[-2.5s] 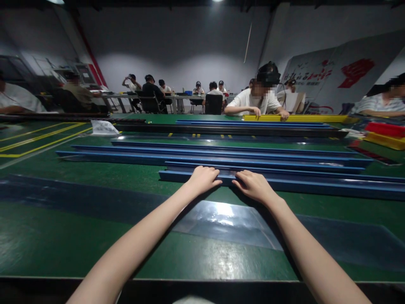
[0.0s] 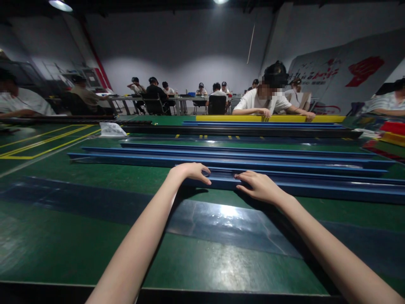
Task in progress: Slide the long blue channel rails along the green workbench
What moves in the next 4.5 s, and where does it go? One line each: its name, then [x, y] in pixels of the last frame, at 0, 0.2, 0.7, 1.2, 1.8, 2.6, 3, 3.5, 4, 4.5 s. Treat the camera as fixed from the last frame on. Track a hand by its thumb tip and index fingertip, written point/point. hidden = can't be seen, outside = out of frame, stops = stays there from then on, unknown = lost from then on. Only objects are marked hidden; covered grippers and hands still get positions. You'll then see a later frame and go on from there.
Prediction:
long blue channel rail: [301, 187] [299, 186] [290, 185] [288, 185] [289, 185] [287, 186] stops
left hand: [210, 184]/[211, 174] [208, 184]/[209, 173] [204, 185]/[206, 173] [205, 185]/[204, 174] [203, 185]/[202, 174] [193, 184]/[190, 175] [190, 184]/[187, 176] [189, 184]/[181, 177] stops
right hand: [238, 186]/[234, 178] [234, 185]/[232, 180] [223, 183]/[224, 180] [219, 182]/[219, 180] [220, 186]/[219, 180] stops

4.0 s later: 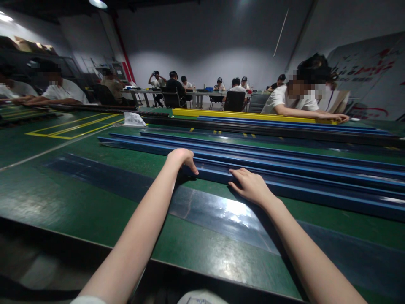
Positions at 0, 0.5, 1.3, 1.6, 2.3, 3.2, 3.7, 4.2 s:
long blue channel rail: [301, 189] [302, 190] [315, 193] [326, 196] [351, 199] [361, 200] [343, 197] [324, 193]
left hand: [199, 176]/[191, 167] [198, 176]/[191, 168] [217, 181]/[218, 169] [225, 185]/[225, 175] [265, 174]/[264, 171] [274, 174]/[264, 173] [253, 170]/[247, 170] [248, 175]/[245, 169]
right hand: [231, 183]/[229, 174] [231, 182]/[229, 175] [231, 182]/[229, 175] [233, 181]/[231, 175] [275, 183]/[274, 182] [288, 188]/[289, 172] [279, 186]/[280, 173] [260, 185]/[264, 170]

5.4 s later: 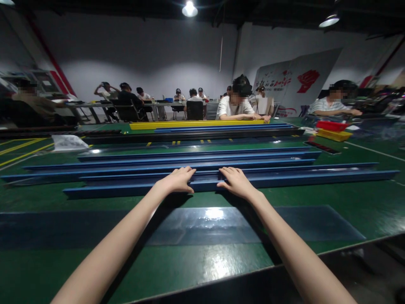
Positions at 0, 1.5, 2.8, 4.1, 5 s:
long blue channel rail: [234, 180] [218, 180] [201, 180] [194, 177] [191, 175]
left hand: [192, 192]/[196, 170] [217, 187]/[216, 169] [210, 183]/[209, 168] [194, 176]/[191, 166] [183, 169]/[180, 166]
right hand: [216, 184]/[218, 172] [227, 181]/[226, 170] [219, 180]/[220, 170] [218, 176]/[221, 166] [216, 172]/[221, 161]

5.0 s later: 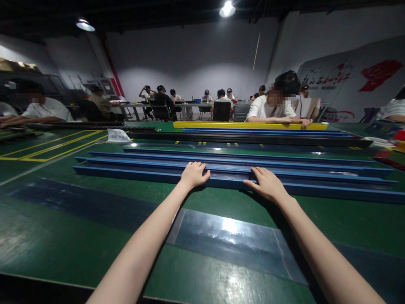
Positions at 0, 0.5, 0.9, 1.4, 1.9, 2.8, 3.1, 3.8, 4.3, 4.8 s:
long blue channel rail: [216, 180] [215, 173] [214, 170] [212, 170] stops
long blue channel rail: [235, 157] [235, 157] [235, 157] [235, 157] [235, 157] [234, 154] [234, 157] [226, 141] [225, 163] [225, 182]
left hand: [209, 172]/[206, 168] [204, 167]/[204, 163] [202, 164]/[202, 160] [204, 164]/[206, 159] [214, 155]/[213, 152] [221, 150]/[218, 149] [222, 147]/[216, 151] [222, 133]/[212, 136] [215, 150]/[208, 154] [207, 171]/[203, 172]
right hand: [244, 181]/[250, 169] [238, 175]/[244, 165] [235, 172]/[241, 162] [240, 166]/[240, 162] [247, 156]/[247, 155] [233, 152]/[235, 151] [233, 150]/[237, 152] [237, 138]/[241, 136] [237, 157]/[247, 158] [230, 180]/[241, 179]

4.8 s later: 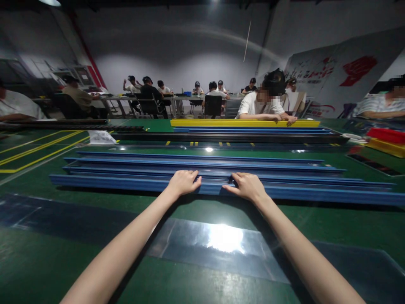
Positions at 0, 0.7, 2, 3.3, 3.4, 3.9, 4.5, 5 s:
long blue channel rail: [218, 186] [217, 192] [212, 193] [212, 192] [211, 192] [212, 193] [210, 193] [203, 192]
left hand: [200, 177]/[196, 177] [196, 186]/[195, 181] [197, 183]/[194, 180] [197, 183]/[194, 181] [197, 183]/[194, 181] [197, 183]/[195, 180] [231, 192]/[225, 183] [230, 201]/[229, 179]
right hand: [223, 186]/[234, 182] [219, 196]/[228, 183] [219, 195]/[227, 180] [222, 195]/[227, 180] [222, 195]/[227, 180] [227, 194]/[229, 178] [250, 195]/[247, 182] [239, 196]/[238, 183]

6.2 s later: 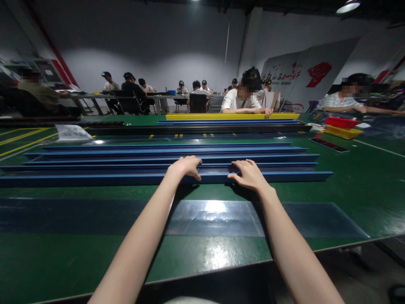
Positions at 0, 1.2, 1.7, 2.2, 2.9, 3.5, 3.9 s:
long blue channel rail: [168, 176] [139, 175] [138, 175] [131, 176] [121, 174] [112, 175] [112, 174]
left hand: [200, 181]/[202, 163] [185, 181]/[192, 164] [206, 182]/[210, 164] [207, 183]/[211, 163] [184, 180]/[193, 163] [207, 179]/[208, 162] [211, 180]/[211, 162]
right hand: [227, 175]/[230, 164] [231, 176]/[233, 163] [228, 176]/[229, 164] [216, 178]/[219, 165] [232, 173]/[234, 162] [218, 176]/[220, 163] [217, 176]/[220, 163]

